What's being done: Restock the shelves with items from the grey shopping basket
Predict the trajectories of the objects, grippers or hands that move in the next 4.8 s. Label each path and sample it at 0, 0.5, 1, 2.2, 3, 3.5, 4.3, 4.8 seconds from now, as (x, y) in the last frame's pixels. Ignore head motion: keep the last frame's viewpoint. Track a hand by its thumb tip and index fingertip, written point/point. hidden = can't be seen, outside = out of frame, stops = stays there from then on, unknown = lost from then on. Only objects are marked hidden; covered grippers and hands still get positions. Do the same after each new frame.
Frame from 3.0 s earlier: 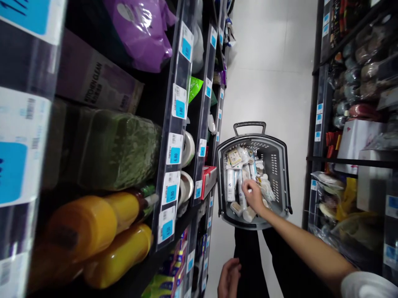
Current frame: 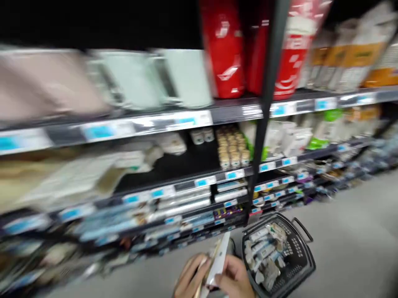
toothpick pack with green clover: (216, 262) (128, 261) (67, 229) (120, 167) (102, 165) hidden hidden hidden
toothpick pack with green clover: (181, 263) outside (3, 265) (8, 237) (51, 200) (106, 167) (120, 168) (119, 170)
left hand: (205, 277)/(205, 265) (111, 280)/(130, 256) (55, 243)/(82, 224) outside/(73, 211) (34, 215)/(94, 204) (51, 220)/(90, 209) (47, 229)/(72, 220) (51, 230)/(76, 221)
right hand: (211, 281)/(217, 280) (160, 245)/(175, 224) (79, 225)/(107, 223) (128, 164)/(146, 169) (96, 206)/(91, 208) (126, 170)/(140, 171) (135, 173)/(149, 177) (136, 173)/(148, 178)

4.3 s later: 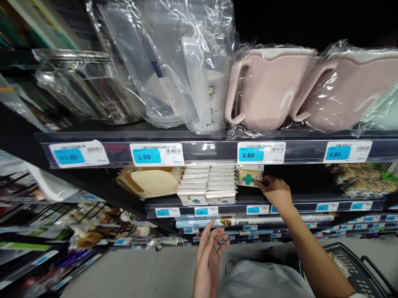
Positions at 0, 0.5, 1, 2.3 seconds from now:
left hand: (211, 232)/(213, 221) (210, 233)/(213, 222) (218, 229)/(221, 220) (234, 226)/(235, 219)
right hand: (253, 181)/(263, 187) (254, 181)/(263, 189) (252, 176)/(260, 177) (268, 192)/(276, 201)

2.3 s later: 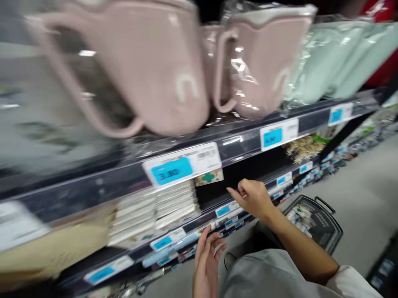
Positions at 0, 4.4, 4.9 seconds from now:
toothpick pack with green clover: hidden (305, 217) (279, 206)
toothpick pack with green clover: hidden (325, 214) (301, 209)
left hand: (207, 237)/(209, 226) (311, 215)/(299, 218) (282, 211)/(274, 211)
right hand: (231, 189)/(241, 194) (328, 217)/(323, 218) (305, 210)/(297, 208)

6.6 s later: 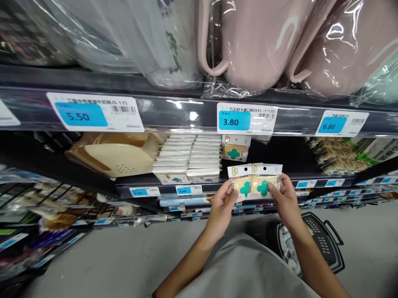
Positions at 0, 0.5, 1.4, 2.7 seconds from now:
toothpick pack with green clover: (266, 182) (259, 184) (242, 154) (236, 154)
left hand: (240, 188)/(236, 180) (248, 192)/(243, 176) (244, 208)/(247, 192) (237, 209)/(239, 195)
right hand: (270, 182)/(273, 174) (265, 183)/(269, 174) (246, 157)/(250, 157) (242, 157)/(252, 145)

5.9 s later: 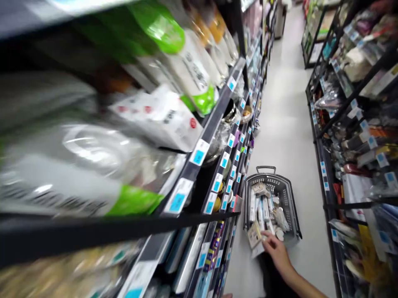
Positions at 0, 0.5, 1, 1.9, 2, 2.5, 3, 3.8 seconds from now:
bunch of green clover toothpick packs: (256, 238) outside hidden hidden hidden hidden hidden hidden
right hand: (261, 239)/(266, 248) outside unknown

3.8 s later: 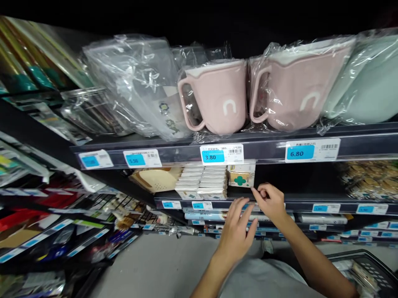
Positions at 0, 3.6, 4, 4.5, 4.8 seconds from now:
bunch of green clover toothpick packs: hidden outside outside (247, 247) (242, 224)
left hand: (253, 218)/(255, 205) (350, 225)/(365, 215) outside/(314, 286) (234, 263)/(239, 260) (233, 236)/(239, 231)
right hand: (254, 189)/(257, 194) outside outside (287, 268)/(282, 276) (263, 233)/(266, 218)

